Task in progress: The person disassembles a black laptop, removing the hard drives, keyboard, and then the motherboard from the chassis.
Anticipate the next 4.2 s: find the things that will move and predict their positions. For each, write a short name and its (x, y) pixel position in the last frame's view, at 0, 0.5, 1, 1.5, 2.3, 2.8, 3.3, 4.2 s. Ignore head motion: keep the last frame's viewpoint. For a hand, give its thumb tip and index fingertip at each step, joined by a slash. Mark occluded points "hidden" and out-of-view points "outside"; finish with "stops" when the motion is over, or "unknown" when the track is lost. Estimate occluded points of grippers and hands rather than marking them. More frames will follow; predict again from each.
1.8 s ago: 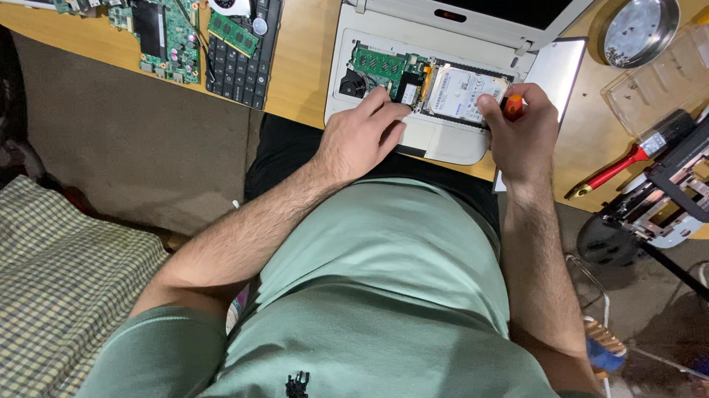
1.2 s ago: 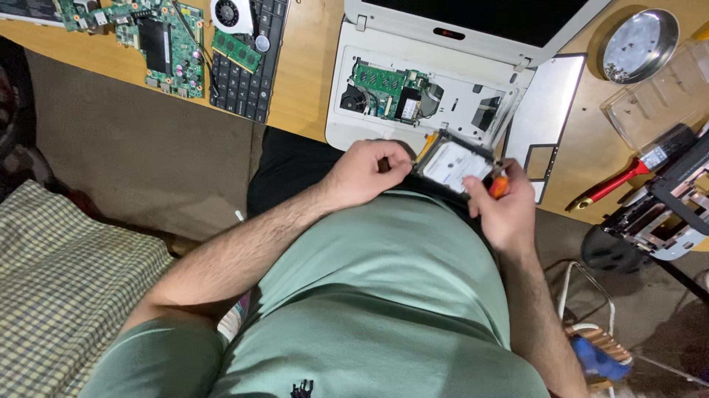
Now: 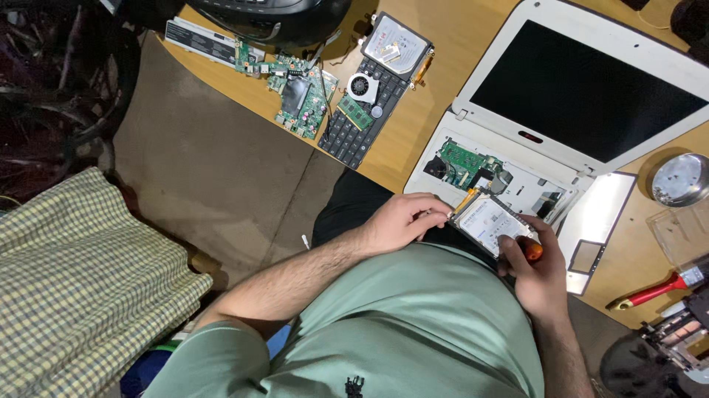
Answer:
hard drive in caddy with white barcode label: (492, 224) (491, 236) (485, 260) (480, 264) outside hidden hidden outside
orange-red handled screwdriver: (532, 250) (536, 261) (543, 291) (540, 290) (533, 252) (539, 270) (550, 256) (591, 208)
left hand: (443, 220)/(449, 222) (445, 237)/(453, 234) (443, 245)/(452, 226) (440, 238)/(453, 229) (416, 20)/(407, 2) outside (498, 31)/(518, 16) (391, 69)/(389, 49)
right hand: (508, 246)/(519, 224) (510, 255)/(517, 230) (505, 280)/(519, 253) (506, 282)/(516, 254) (511, 246)/(503, 235) (516, 264)/(510, 258) (527, 253)/(539, 246) (580, 224)/(608, 207)

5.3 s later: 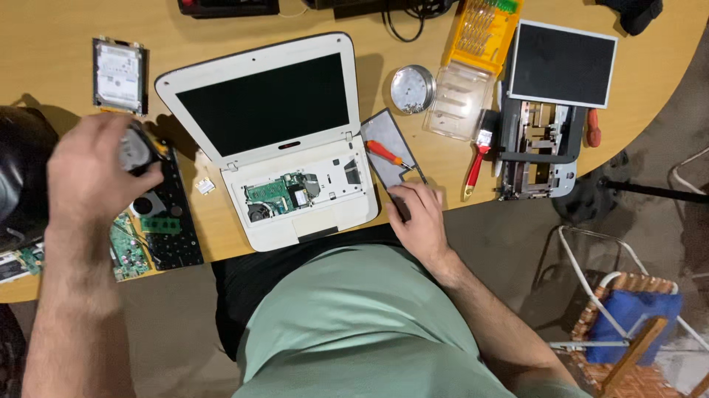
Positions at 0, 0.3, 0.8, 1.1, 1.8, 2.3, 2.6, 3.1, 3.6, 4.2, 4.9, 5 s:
black-framed hard drive with red writing: (135, 149) (175, 200) (289, 241) (279, 248) (277, 260) (281, 287) (285, 309) (287, 317) (285, 313) (289, 308) (290, 313) (281, 329)
left hand: (161, 171)/(129, 117) (213, 207)/(169, 175) (272, 230)/(267, 221) (265, 244)/(260, 229) (254, 261)/(260, 246) (263, 289)/(258, 275) (267, 315)/(258, 308) (255, 322)/(259, 318) (260, 319)/(261, 300) (277, 330)/(263, 294) (264, 325)/(269, 311) (262, 342)/(265, 328)
right hand: (390, 207)/(390, 196) (339, 246)/(330, 220) (311, 234)/(299, 199) (305, 237)/(291, 215) (310, 247)/(300, 227) (317, 271)/(307, 246) (334, 289)/(329, 266) (335, 291)/(331, 268) (335, 286)/(321, 266) (347, 277)/(323, 249) (336, 300)/(333, 280) (331, 305)/(333, 295)

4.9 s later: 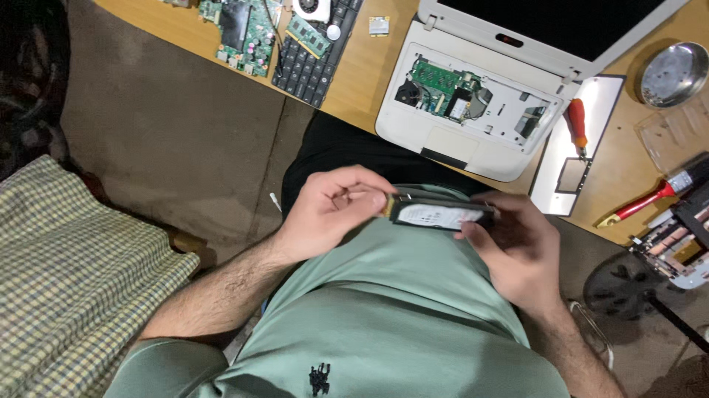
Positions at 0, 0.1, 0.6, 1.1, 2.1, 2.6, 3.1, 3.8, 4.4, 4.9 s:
black-framed hard drive with red writing: (439, 213) (444, 224) (456, 230) (432, 211) (429, 213) (427, 213) (429, 203) (423, 200) (409, 193) (400, 213)
left hand: (382, 206)/(393, 196) (392, 221)/(403, 210) (390, 238)/(397, 229) (386, 208)/(381, 200) (393, 205)/(395, 182) (393, 206)/(395, 179) (391, 241)/(397, 167) (383, 241)/(395, 158) (424, 254)/(417, 160) (391, 268)/(414, 179)
right hand: (462, 231)/(474, 210) (461, 233)/(475, 225) (487, 287)/(487, 274) (464, 260)/(456, 254) (451, 216)/(448, 198) (441, 218)/(438, 199) (449, 207)/(442, 185) (441, 254)/(452, 180) (419, 249)/(420, 199) (441, 230)/(447, 193)

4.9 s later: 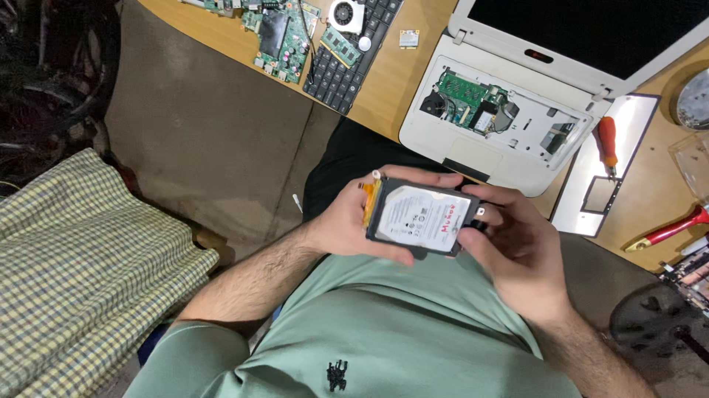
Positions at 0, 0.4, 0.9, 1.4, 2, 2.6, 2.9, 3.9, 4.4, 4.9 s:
hard drive in caddy with white barcode label: hidden hidden hidden hidden hidden outside outside (443, 176) (451, 194) (447, 193)
black-framed hard drive with red writing: (421, 217) (419, 214) (425, 215) (442, 229) (444, 230) (466, 209) (472, 207) (492, 218) (493, 226) (476, 222)
left hand: (410, 269)/(438, 184) (406, 261)/(417, 187) (412, 269)/(428, 175) (390, 263)/(412, 192) (404, 244)/(413, 180) (438, 24)/(430, 26) outside (436, 201)/(435, 147) (426, 202)/(450, 156) (426, 209)/(454, 158)
right hand: (461, 238)/(469, 201) (469, 237)/(472, 197) (458, 226)/(459, 190) (482, 232)/(477, 204) (484, 237)/(483, 206) (485, 217)/(495, 199) (488, 214)/(492, 196) (500, 230)/(516, 194) (471, 252)/(514, 201) (463, 239)/(498, 200)

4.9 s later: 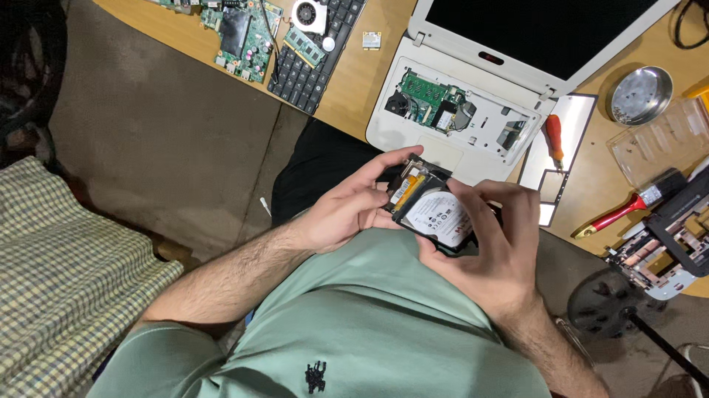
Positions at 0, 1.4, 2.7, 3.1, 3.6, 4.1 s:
hard drive in caddy with white barcode label: (410, 186) (395, 189) hidden hidden hidden hidden
black-framed hard drive with red writing: (439, 213) (427, 211) stops
left hand: (392, 203)/(416, 154) (403, 237)/(417, 164) (404, 230)/(418, 164) stops
right hand: (428, 230)/(457, 191) (417, 224)/(443, 184) (414, 222)/(436, 182) stops

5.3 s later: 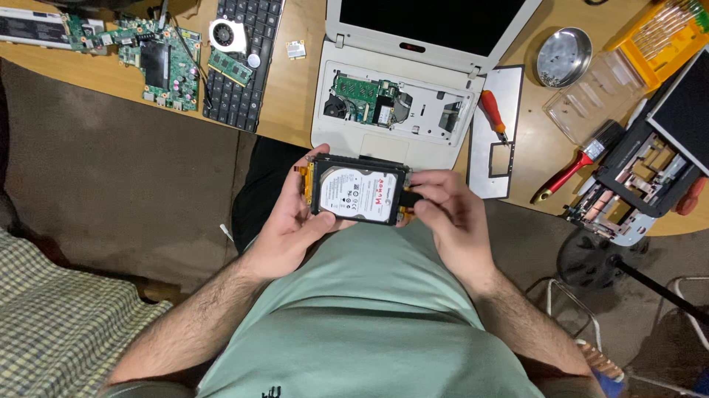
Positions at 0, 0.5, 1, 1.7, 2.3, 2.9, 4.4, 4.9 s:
hard drive in caddy with white barcode label: hidden hidden hidden hidden (336, 194) (331, 180) (272, 132) (339, 183)
black-framed hard drive with red writing: (357, 191) (354, 190) (358, 190) (368, 199) (414, 181) (399, 186) (408, 187) (407, 182)
left hand: (332, 221)/(325, 156) (330, 219)/(322, 153) (334, 219)/(322, 154) (348, 227)/(342, 160) (324, 222)/(331, 147) (330, 181)/(334, 155) (278, 160)/(249, 126) (354, 171)/(351, 166)
right hand: (403, 207)/(404, 188) (417, 194)/(411, 199) (410, 203)/(406, 204) (369, 231)/(387, 171) (411, 237)/(424, 173) (384, 206)/(402, 173) (395, 203)/(408, 168) (392, 192)/(408, 167)

